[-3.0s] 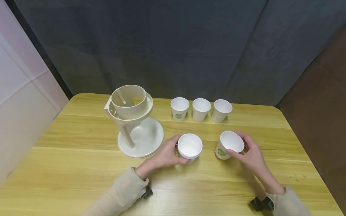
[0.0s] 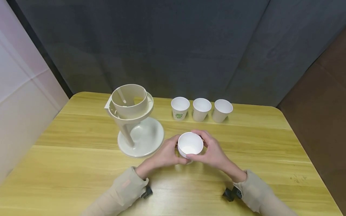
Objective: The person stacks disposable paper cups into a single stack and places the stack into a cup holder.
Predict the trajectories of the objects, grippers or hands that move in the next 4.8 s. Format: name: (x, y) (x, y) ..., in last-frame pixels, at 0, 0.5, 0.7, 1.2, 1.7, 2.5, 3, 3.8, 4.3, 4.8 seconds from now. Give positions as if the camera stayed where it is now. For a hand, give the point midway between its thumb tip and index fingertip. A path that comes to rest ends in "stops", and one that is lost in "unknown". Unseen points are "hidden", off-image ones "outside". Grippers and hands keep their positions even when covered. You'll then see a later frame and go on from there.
white paper cup with green logo: (222, 110) (222, 110) (222, 110) (222, 110) (222, 110) (222, 110) (222, 110) (223, 111) (226, 116) (229, 121)
right hand: (181, 143) (185, 142) (194, 136) (214, 123) (222, 115) (220, 110) (217, 108) (217, 108) (220, 113) (223, 118)

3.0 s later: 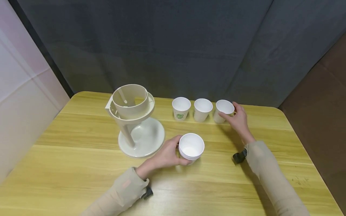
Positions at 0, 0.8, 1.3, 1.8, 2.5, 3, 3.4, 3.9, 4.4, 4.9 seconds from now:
white paper cup with green logo: (224, 111) (225, 112) (227, 116) (230, 122) (228, 131) (225, 136) (220, 139) (216, 137) (216, 124) (206, 128)
right hand: (218, 108) (218, 108) (221, 113) (224, 119) (222, 128) (218, 133) (213, 137) (209, 135) (209, 122) (199, 127)

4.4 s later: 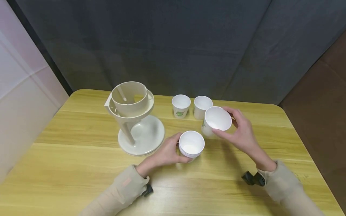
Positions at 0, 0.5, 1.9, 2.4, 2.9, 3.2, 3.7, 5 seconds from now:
white paper cup with green logo: (216, 121) (206, 125) (192, 142) stops
right hand: (209, 120) (199, 125) (185, 141) (195, 133) (205, 124) (207, 117) (205, 109) (196, 104)

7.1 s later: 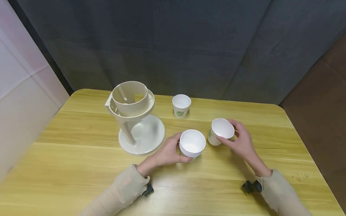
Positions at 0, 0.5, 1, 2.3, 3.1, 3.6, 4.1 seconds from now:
white paper cup with green logo: (221, 131) (223, 134) (223, 125) (193, 139) stops
right hand: (215, 129) (218, 132) (217, 125) (185, 139) (190, 136) (201, 116) (193, 109)

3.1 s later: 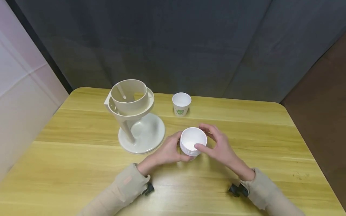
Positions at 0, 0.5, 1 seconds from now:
right hand: (190, 135) (201, 114) (193, 107)

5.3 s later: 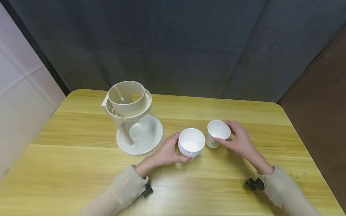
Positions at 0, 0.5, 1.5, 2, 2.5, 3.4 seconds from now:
white paper cup with green logo: (217, 133) (218, 140) (207, 125) (196, 134) (193, 139) (192, 134)
right hand: (210, 131) (212, 138) (201, 125) (189, 134) (185, 140) (184, 135)

